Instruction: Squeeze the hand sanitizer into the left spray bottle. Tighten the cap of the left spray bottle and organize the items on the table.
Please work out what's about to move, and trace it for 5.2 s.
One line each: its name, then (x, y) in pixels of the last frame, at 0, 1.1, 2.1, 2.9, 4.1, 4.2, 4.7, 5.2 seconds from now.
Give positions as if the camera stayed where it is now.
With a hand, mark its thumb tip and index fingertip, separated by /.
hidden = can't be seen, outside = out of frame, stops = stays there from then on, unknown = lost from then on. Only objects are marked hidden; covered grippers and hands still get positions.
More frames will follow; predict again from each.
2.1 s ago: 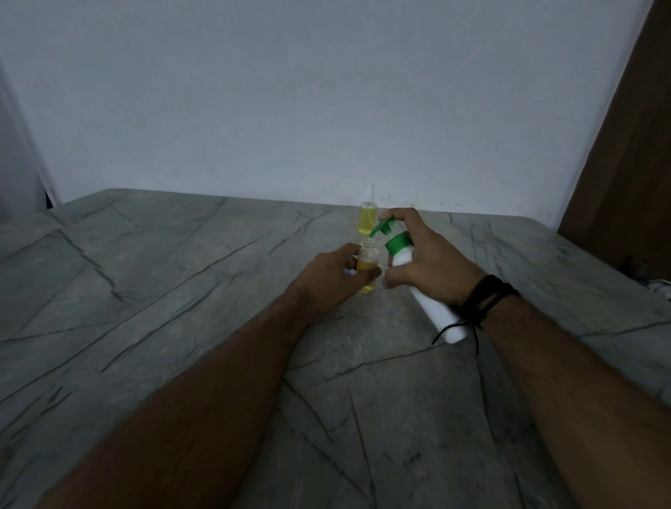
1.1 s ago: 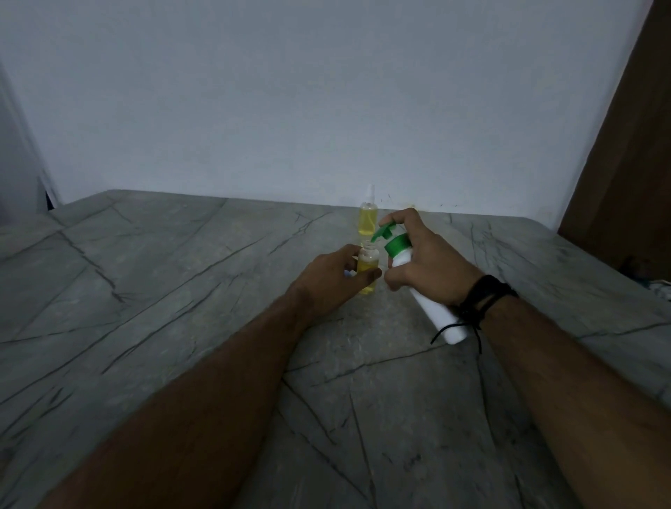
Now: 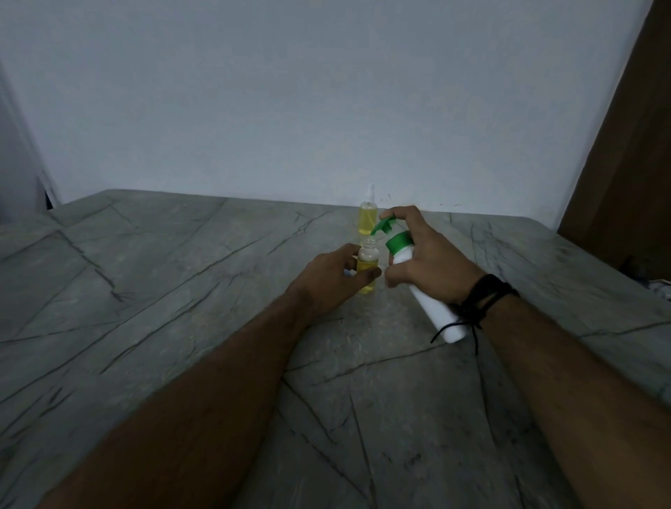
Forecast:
white Dettol pump bottle with green pump: (416, 282) (417, 283) (431, 250) (429, 249) (436, 247) stops
blue spray cap with dip tube: (349, 272) (349, 272) hidden (342, 280) (317, 180) (320, 180) (325, 179) (362, 226)
left hand: (377, 269)/(365, 248) (377, 269)/(365, 249) (378, 266)/(360, 243) (350, 283)/(351, 282) (317, 186)/(310, 186) (322, 189)/(314, 186) (327, 187)/(316, 180) (364, 235)/(359, 216)
right hand: (385, 279)/(381, 219) (384, 280)/(380, 220) (398, 226)/(445, 202) (419, 217)/(468, 194) (343, 269)/(376, 228) (342, 270)/(374, 229) (342, 270)/(373, 230) (344, 269)/(380, 225)

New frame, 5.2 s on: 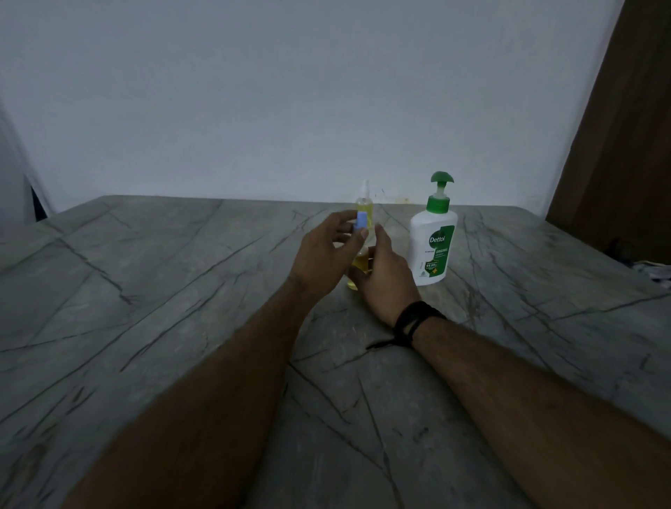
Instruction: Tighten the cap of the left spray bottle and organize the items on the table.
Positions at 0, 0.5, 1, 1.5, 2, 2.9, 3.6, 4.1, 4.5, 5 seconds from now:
left hand: (362, 230)/(357, 212) (362, 235)/(357, 224) (361, 235)/(356, 225) (366, 233)/(356, 221) (360, 231)/(350, 217) (366, 238)/(351, 225) (366, 263)/(357, 247) (368, 266)/(350, 252) (366, 267)/(346, 251) (365, 274)/(347, 257)
right hand: (345, 263)/(377, 219) (347, 264)/(379, 220) (347, 264)/(379, 220) (348, 263)/(379, 221) (348, 263)/(379, 221) (345, 263)/(381, 218) (351, 278)/(378, 221) (408, 287)/(439, 244) (397, 272)/(452, 238) (398, 271)/(441, 251)

